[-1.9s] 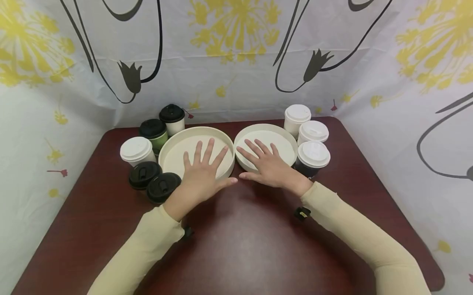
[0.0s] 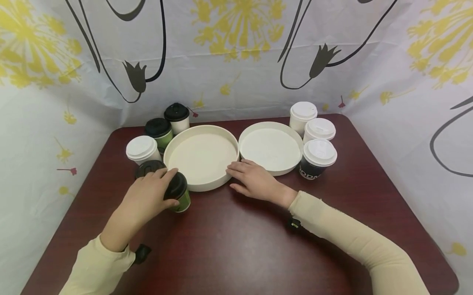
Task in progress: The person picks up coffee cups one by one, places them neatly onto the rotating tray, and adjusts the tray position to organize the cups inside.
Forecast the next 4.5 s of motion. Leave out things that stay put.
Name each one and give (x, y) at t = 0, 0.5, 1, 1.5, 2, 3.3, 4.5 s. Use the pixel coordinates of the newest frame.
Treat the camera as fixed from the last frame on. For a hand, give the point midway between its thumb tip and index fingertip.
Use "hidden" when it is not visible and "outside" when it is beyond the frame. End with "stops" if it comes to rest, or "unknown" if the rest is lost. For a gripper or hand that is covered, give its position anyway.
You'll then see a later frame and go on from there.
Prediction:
green paper cup with black lid: (176, 193) (176, 192) (176, 192) (175, 192) (176, 190) (176, 182) (180, 170)
left hand: (181, 186) (181, 186) (182, 186) (181, 185) (182, 183) (180, 175) (183, 163)

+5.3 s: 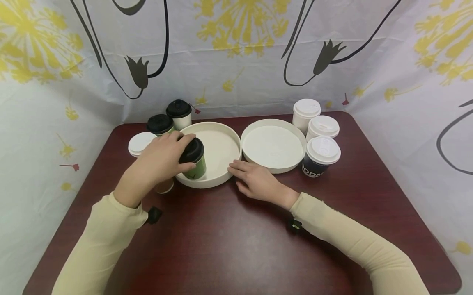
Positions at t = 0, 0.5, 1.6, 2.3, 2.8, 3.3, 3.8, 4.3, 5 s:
left hand: (198, 151) (201, 150) (202, 156) (202, 157) (202, 157) (202, 157) (204, 156) (223, 168) (224, 194)

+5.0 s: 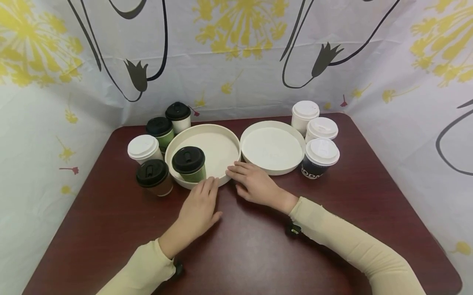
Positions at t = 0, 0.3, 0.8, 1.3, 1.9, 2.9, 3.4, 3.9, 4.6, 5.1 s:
green paper cup with black lid: (190, 166) (188, 165) (186, 164) (185, 164) (182, 163) (178, 161) (177, 159) (175, 157) (173, 153) (172, 151)
left hand: (224, 196) (222, 197) (218, 197) (216, 198) (213, 198) (220, 196) (217, 196) (210, 197) stops

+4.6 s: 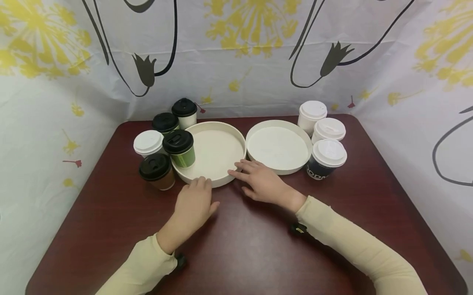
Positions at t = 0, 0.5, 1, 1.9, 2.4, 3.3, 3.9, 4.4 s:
brown paper cup with black lid: (157, 171) (157, 171) (157, 171) (159, 172) (160, 171) (158, 170) (164, 161) (176, 156)
left hand: (217, 194) (215, 195) (209, 193) (169, 163) (168, 163) (166, 159) (174, 150) (186, 145)

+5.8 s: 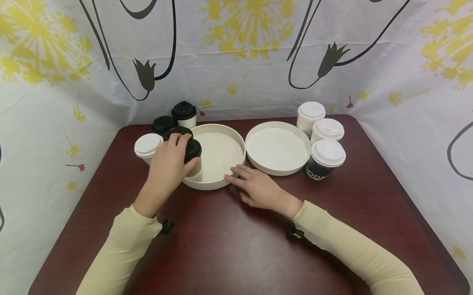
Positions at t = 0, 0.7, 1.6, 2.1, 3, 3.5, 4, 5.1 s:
left hand: (198, 147) (200, 152) (201, 151) (201, 151) (200, 152) (201, 153) (224, 180) (220, 198)

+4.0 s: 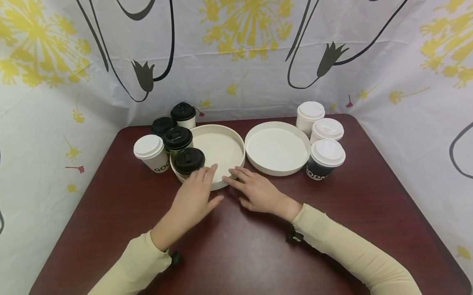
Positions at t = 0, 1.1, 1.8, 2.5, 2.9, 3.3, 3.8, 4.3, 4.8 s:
green paper cup with black lid: (179, 144) (179, 142) (182, 139) (184, 136) (186, 135) (189, 133) stops
brown paper cup with black lid: (191, 166) (189, 166) (185, 163) (183, 160) (181, 158) (181, 155) stops
left hand: (223, 181) (220, 199) (216, 199) (218, 197) (214, 199) (206, 196) (202, 195) (201, 193) (181, 169)

